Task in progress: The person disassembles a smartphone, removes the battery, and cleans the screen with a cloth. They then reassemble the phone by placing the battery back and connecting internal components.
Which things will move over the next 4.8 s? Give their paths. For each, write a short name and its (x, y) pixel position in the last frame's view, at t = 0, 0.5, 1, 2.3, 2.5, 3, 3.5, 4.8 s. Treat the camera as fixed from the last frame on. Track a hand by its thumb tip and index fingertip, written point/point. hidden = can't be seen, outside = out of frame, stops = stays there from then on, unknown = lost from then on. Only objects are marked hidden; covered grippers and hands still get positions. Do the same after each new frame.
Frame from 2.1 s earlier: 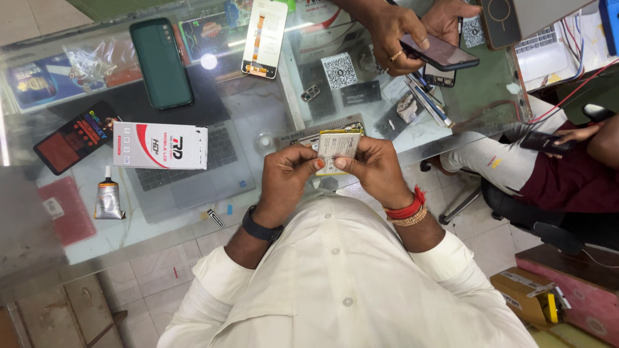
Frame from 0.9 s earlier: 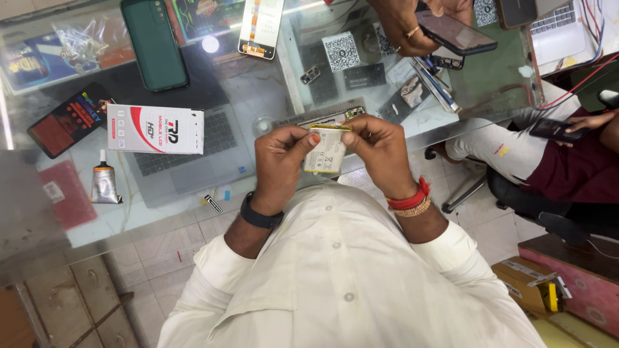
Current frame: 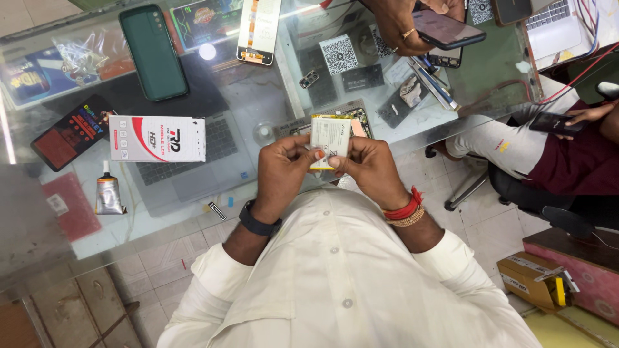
white phone battery with yellow edges: (331, 141) (334, 140) (328, 156) (325, 139) (328, 138) (332, 136) stops
left hand: (319, 151)/(318, 144) (322, 161)/(319, 162) (315, 148)/(315, 146) (323, 162)/(310, 123) (324, 160)/(315, 123) (331, 159)/(320, 123) (330, 157)/(323, 120) (330, 158)/(322, 118)
right hand: (332, 160)/(330, 150) (334, 157)/(333, 155) (331, 168)/(334, 157) (384, 135)/(388, 124) (375, 142)/(385, 128) (353, 156)/(360, 137) (353, 154)/(360, 135) (350, 150)/(355, 130)

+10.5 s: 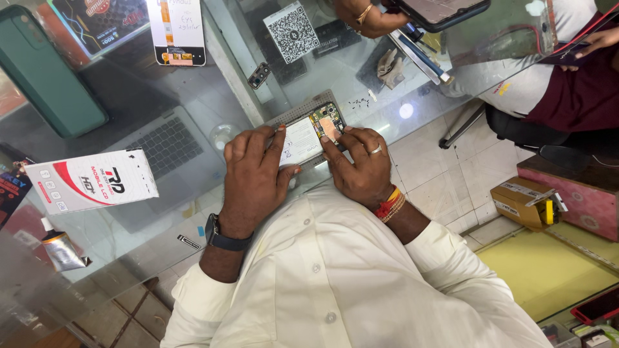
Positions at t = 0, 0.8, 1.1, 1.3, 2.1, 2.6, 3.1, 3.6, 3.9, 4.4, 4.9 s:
white phone battery with yellow edges: (299, 142) (298, 143) (299, 143) (298, 143) (288, 152) (287, 150) (299, 141) (299, 139) (301, 139) (300, 139) (300, 146)
black phone frame with silver panel: hidden hidden hidden hidden outside outside outside outside outside outside (496, 24)
left hand: (300, 170)/(282, 128) (299, 170)/(281, 129) (299, 170)/(281, 129) (298, 171)/(282, 129) (281, 172)/(268, 138) (295, 179)/(288, 148) (307, 171)/(294, 142) (317, 165)/(296, 140) (320, 166)/(299, 141) (315, 169)/(298, 139) (381, 170)/(372, 134)
right hand: (327, 152)/(324, 137) (327, 153)/(323, 137) (327, 154)/(323, 138) (327, 154)/(323, 138) (303, 154)/(297, 118) (306, 154)/(302, 129) (466, 24)/(474, 19) outside outside outside (532, 31)/(533, 30)

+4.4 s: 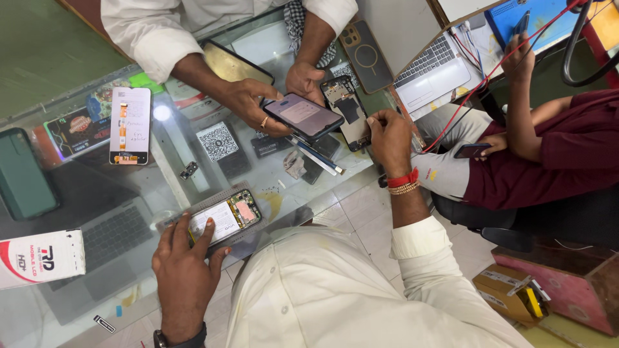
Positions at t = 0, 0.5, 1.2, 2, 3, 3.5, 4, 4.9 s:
black phone frame with silver panel: (348, 113) (363, 136) (221, 235) (163, 268) (177, 255) (179, 262) (187, 265) (184, 264)
metal motherboard cover with black flap: (342, 98) (353, 121) (199, 228) (139, 251) (138, 248) (148, 247) (161, 246) (152, 251)
left hand: (228, 251)/(212, 224) (273, 248)/(261, 216) (200, 261)/(203, 237) (134, 253)/(153, 237) (133, 250)/(160, 230) (132, 256)/(181, 234) (141, 259)/(189, 238) (138, 258)/(188, 236)
right hand: (371, 119)/(373, 119) (387, 140)/(389, 139) (250, 225)/(253, 221) (146, 245)/(116, 245) (153, 244)/(125, 234) (148, 231)/(140, 226) (163, 229)/(155, 223) (152, 234)/(153, 230)

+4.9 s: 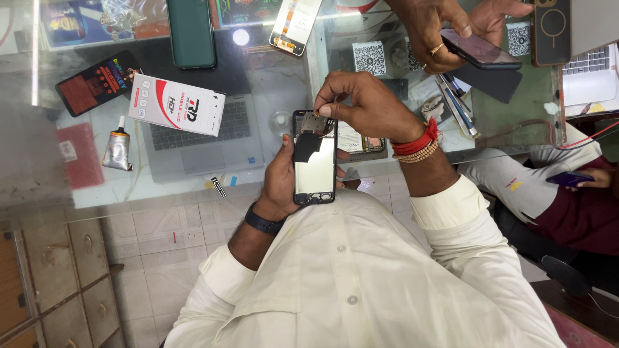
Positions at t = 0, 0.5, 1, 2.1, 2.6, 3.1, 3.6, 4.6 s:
black phone frame with silver panel: (314, 158) (312, 150) (318, 147) (321, 153) (311, 150) (335, 137) (359, 138) (360, 134)
metal motherboard cover with black flap: (312, 129) (320, 123) (345, 118) (345, 86) (368, 67) (371, 73) stops
left hand: (285, 134)/(330, 132) (286, 127)/(326, 123) (299, 127)/(332, 122) (296, 127)/(340, 126) (292, 131)/(320, 124) (337, 149)/(337, 125) (359, 162)/(361, 118) (361, 158)/(363, 114)
right hand: (319, 113)/(320, 110) (333, 108)/(333, 109) (355, 106)/(353, 107) (362, 80)/(361, 76) (375, 65)/(377, 62) (389, 108)/(392, 98) (405, 140)/(408, 134) (382, 143)/(376, 128)

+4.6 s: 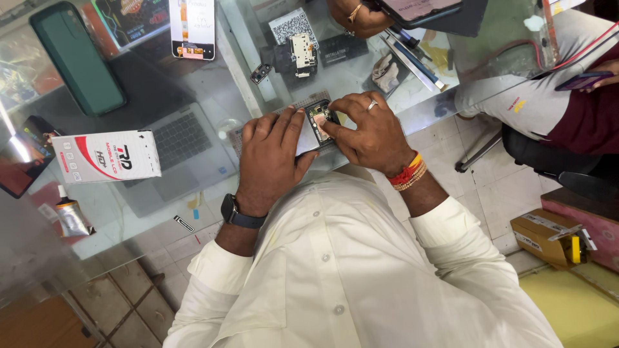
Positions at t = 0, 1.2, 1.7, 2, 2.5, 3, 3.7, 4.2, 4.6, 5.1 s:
right hand: (332, 133)/(319, 121) (329, 130)/(319, 123) (327, 135)/(320, 126) (333, 122)/(319, 118) (331, 126)/(318, 121) (330, 129)/(319, 123) (349, 103)/(328, 89) (354, 103)/(342, 92) (352, 106)/(338, 80) (317, 76)/(298, 24)

